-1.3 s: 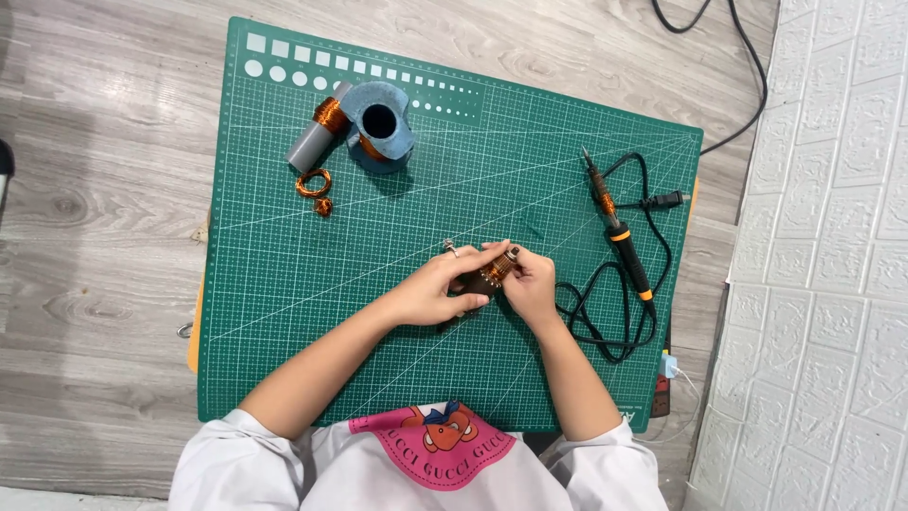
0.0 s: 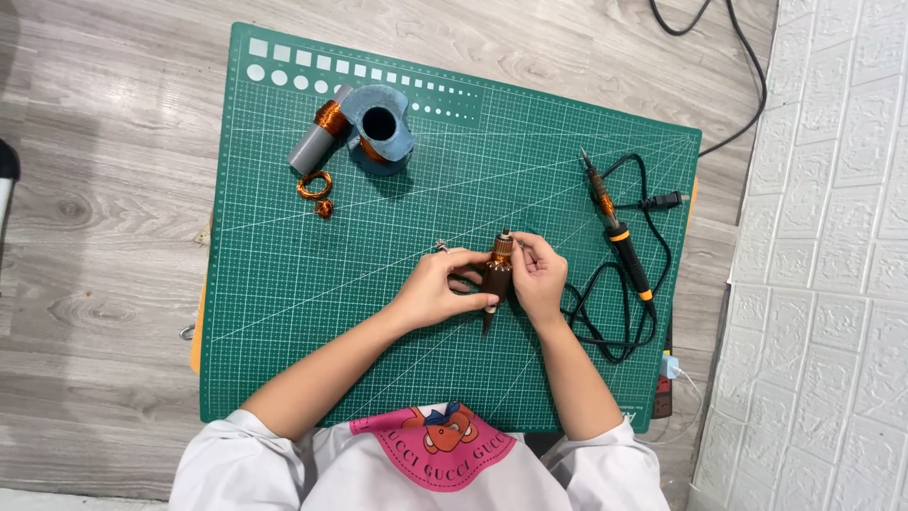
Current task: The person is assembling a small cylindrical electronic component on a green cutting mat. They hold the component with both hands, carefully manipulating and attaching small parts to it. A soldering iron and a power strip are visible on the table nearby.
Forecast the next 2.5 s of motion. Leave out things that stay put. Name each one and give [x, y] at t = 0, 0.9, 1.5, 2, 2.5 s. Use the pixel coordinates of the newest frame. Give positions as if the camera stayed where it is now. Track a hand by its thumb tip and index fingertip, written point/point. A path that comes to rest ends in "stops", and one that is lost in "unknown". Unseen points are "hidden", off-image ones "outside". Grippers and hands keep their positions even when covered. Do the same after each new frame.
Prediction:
copper-wound motor armature: [497, 277] [480, 258] [474, 265] [465, 266] [461, 279]
left hand: [492, 303]/[490, 258] [477, 280]/[473, 226] [485, 289]/[487, 241] [487, 287]/[485, 246] [478, 266]/[492, 244]
right hand: [511, 246]/[505, 239] [510, 240]/[504, 240] [497, 248]/[492, 250] [492, 254]/[486, 255] [489, 260]/[485, 261]

